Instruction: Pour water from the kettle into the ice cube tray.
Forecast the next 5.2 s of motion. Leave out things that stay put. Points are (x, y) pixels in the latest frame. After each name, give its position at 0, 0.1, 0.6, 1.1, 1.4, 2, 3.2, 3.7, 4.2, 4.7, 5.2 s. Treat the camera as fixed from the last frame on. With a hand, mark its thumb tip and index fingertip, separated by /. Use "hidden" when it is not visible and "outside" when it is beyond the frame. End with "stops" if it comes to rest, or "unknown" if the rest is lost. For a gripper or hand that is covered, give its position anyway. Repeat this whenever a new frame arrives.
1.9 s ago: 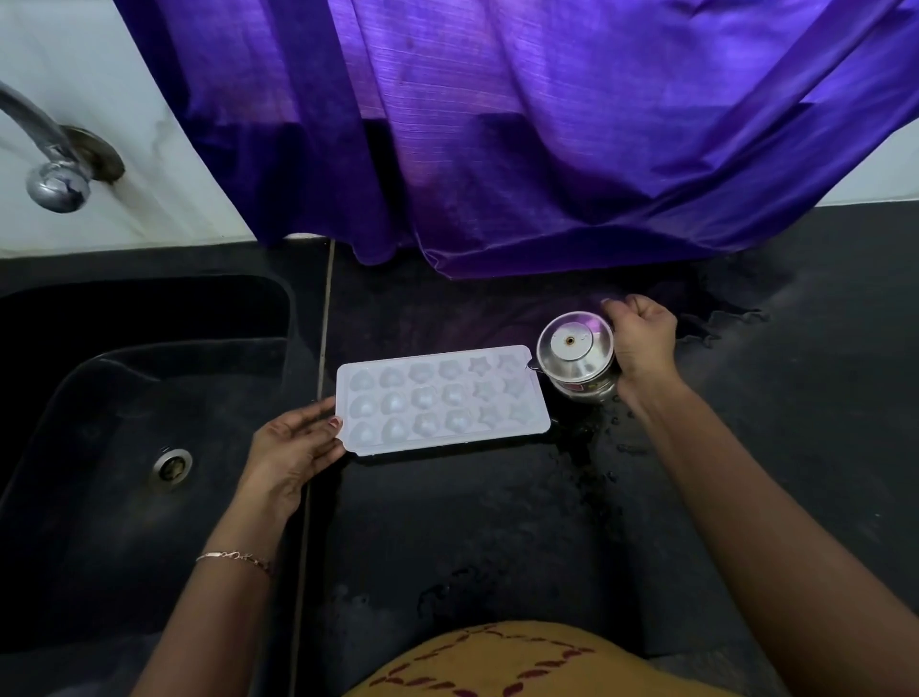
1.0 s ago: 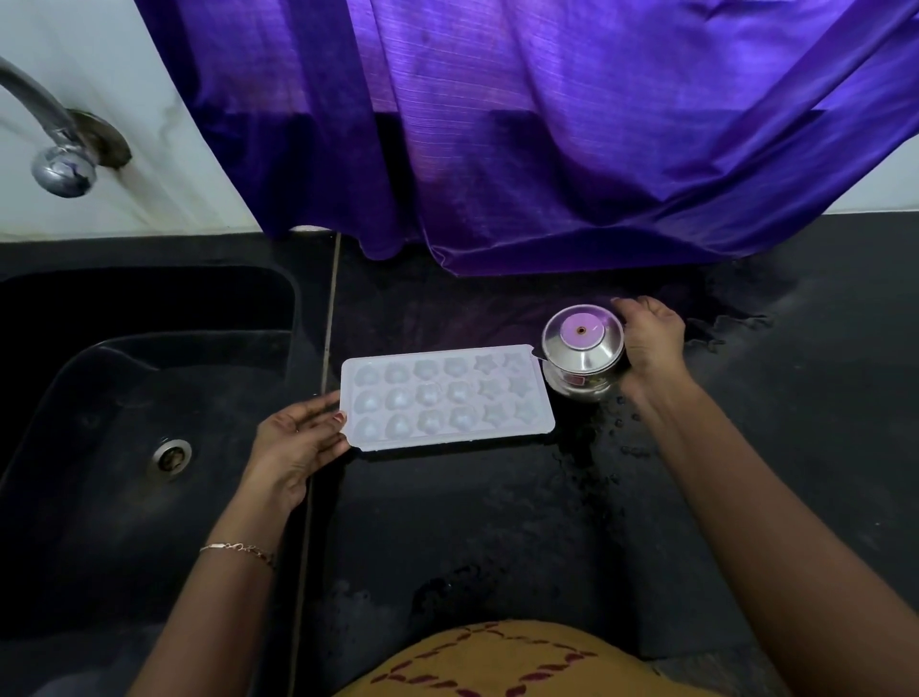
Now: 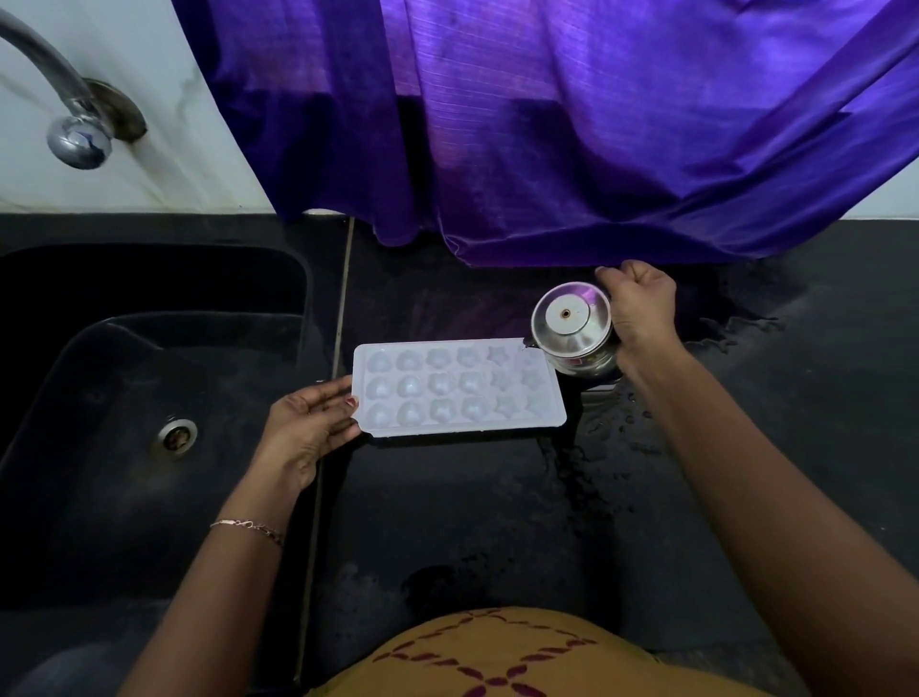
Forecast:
small steel kettle with purple lid knob: (576, 328) (574, 328) (572, 329) (547, 324) (543, 324) (544, 323) (503, 314) (501, 316) (468, 320) (464, 313) (462, 312)
right hand: (599, 274)/(631, 289) (597, 272)/(628, 289) (593, 278)/(626, 291) (566, 268)/(601, 282) (562, 266)/(595, 281) (563, 265)/(592, 281) (513, 254)/(544, 265) (513, 258)/(546, 271) (473, 259)/(505, 268) (469, 253)/(500, 260) (468, 252)/(503, 261)

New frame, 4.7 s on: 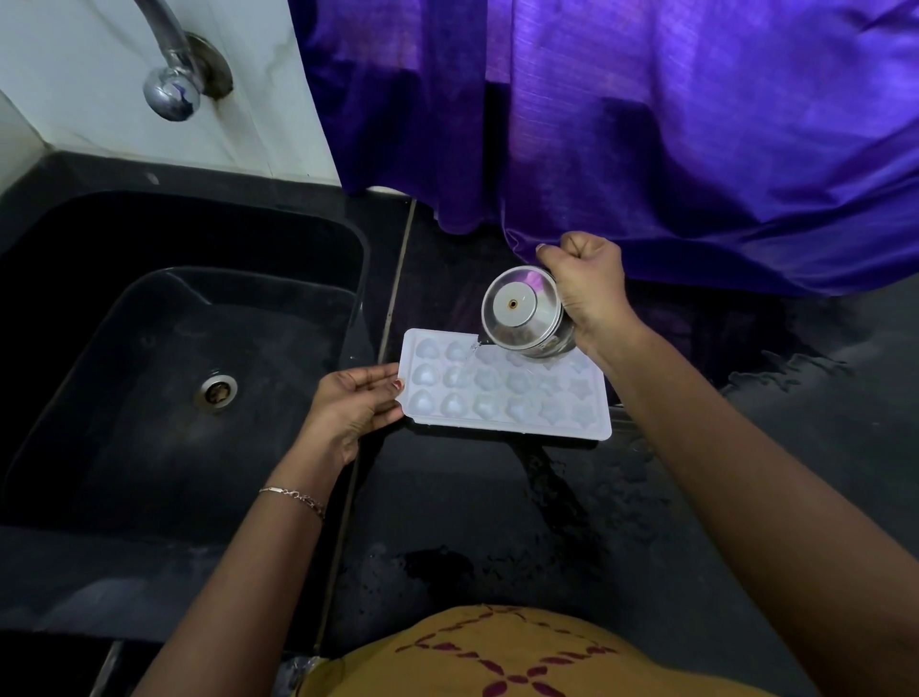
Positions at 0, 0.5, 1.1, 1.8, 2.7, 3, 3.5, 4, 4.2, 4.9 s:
small steel kettle with purple lid knob: (527, 312) (525, 311) (498, 304) (496, 301) (617, 368) (667, 403) (675, 399) (676, 386) (679, 385) (652, 383)
right hand: (540, 251)/(575, 262) (539, 250)/(578, 264) (508, 242)/(542, 254) (505, 238)/(539, 248) (651, 315)/(677, 335) (707, 355)/(746, 382) (717, 350)/(760, 379) (718, 337)/(754, 365) (720, 333)/(758, 361) (688, 332)/(732, 358)

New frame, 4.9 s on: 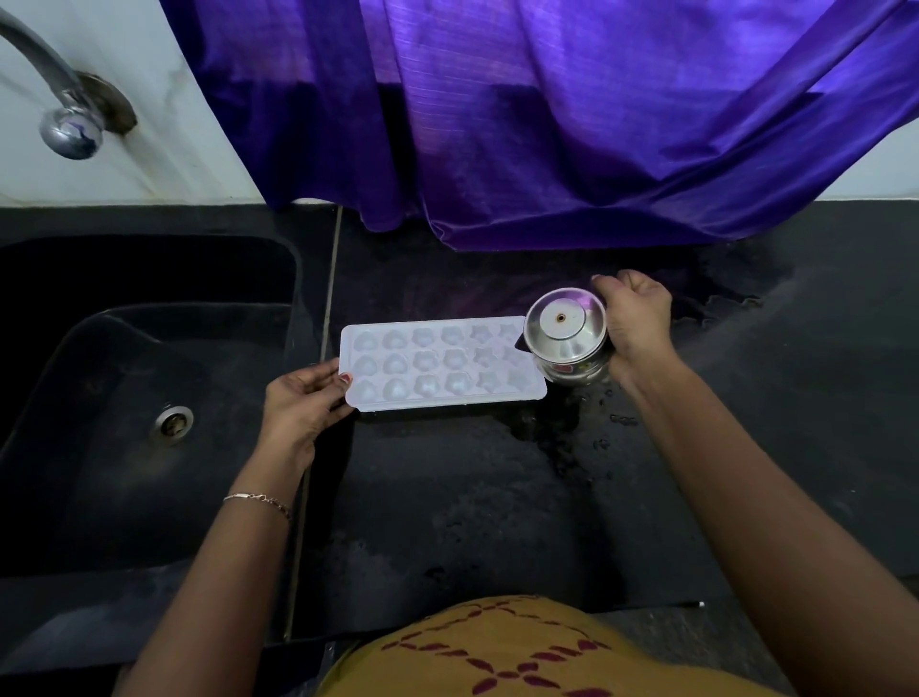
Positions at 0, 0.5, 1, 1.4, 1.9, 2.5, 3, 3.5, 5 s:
small steel kettle with purple lid knob: (567, 335) (558, 325) (558, 323) (556, 325) (534, 323) (516, 322) (514, 319) (489, 320) (443, 332)
right hand: (592, 283)/(628, 298) (584, 265)/(617, 282) (582, 263)/(614, 281) (579, 265)/(613, 284) (555, 265)/(589, 280) (531, 260)/(561, 274) (532, 258)/(564, 274) (502, 259)/(536, 272) (453, 270)/(481, 281)

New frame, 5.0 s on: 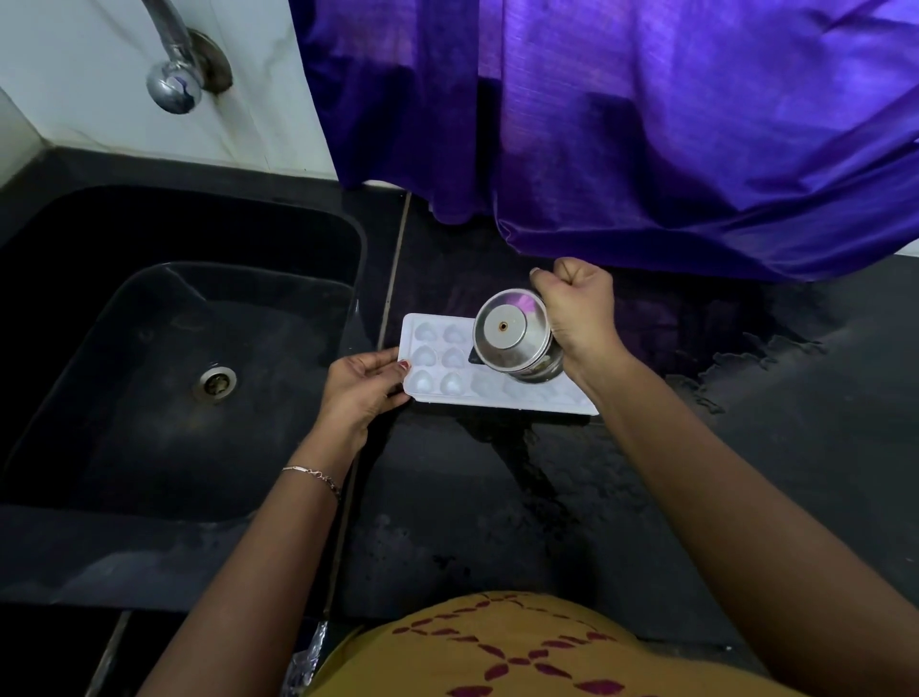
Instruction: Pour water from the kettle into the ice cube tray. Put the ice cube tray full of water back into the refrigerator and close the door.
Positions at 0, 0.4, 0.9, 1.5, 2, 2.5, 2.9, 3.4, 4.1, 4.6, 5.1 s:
small steel kettle with purple lid knob: (517, 335) (513, 326) (515, 329) (481, 320) (480, 318) (533, 316) (642, 324) (656, 322) stops
right hand: (535, 274)/(568, 289) (531, 263)/(564, 281) (535, 268)/(567, 284) (492, 257)/(525, 273) (492, 253)/(525, 271) (567, 273)/(575, 277) (683, 292)/(692, 295) (703, 297)/(705, 296) (735, 306)/(710, 315) (617, 374)/(617, 363) (592, 372)/(593, 357)

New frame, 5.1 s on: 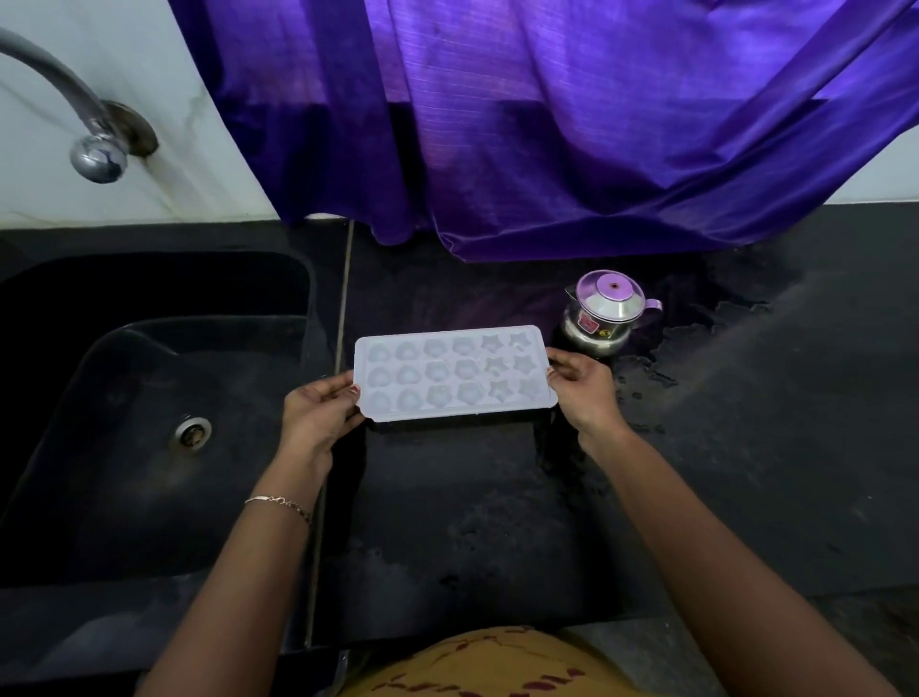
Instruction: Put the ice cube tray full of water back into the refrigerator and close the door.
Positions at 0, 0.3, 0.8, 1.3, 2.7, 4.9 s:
white plastic ice cube tray: (454, 374) (445, 376) (362, 450) outside hidden hidden
left hand: (359, 389)/(360, 376) (346, 402)/(347, 386) (238, 530)/(236, 507) outside unknown
right hand: (542, 366)/(543, 351) (538, 367)/(534, 346) (463, 397)/(452, 371) (262, 579)/(238, 547) unknown

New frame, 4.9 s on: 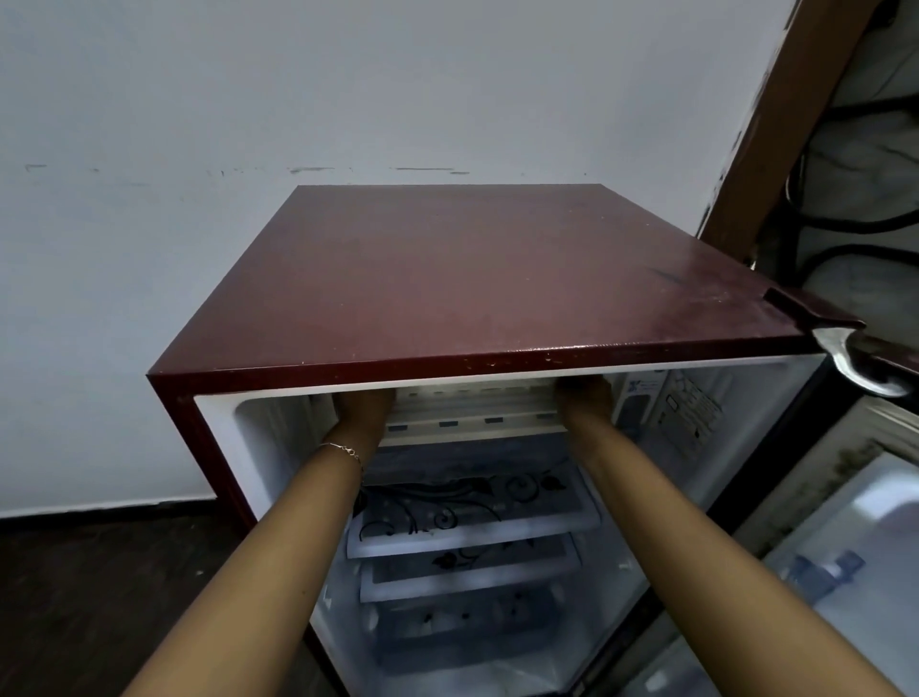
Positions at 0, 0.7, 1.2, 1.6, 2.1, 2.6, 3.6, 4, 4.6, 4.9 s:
white plastic ice cube tray: (474, 394) (461, 376) (461, 376) (461, 376) (461, 376) (461, 376) (461, 376) hidden hidden hidden
maroon refrigerator door: (826, 589) (826, 589) (826, 589) hidden hidden hidden hidden outside outside outside
left hand: (392, 386)/(393, 384) (516, 501)/(509, 450) outside unknown
right hand: (568, 377)/(558, 383) (771, 530)/(748, 504) unknown

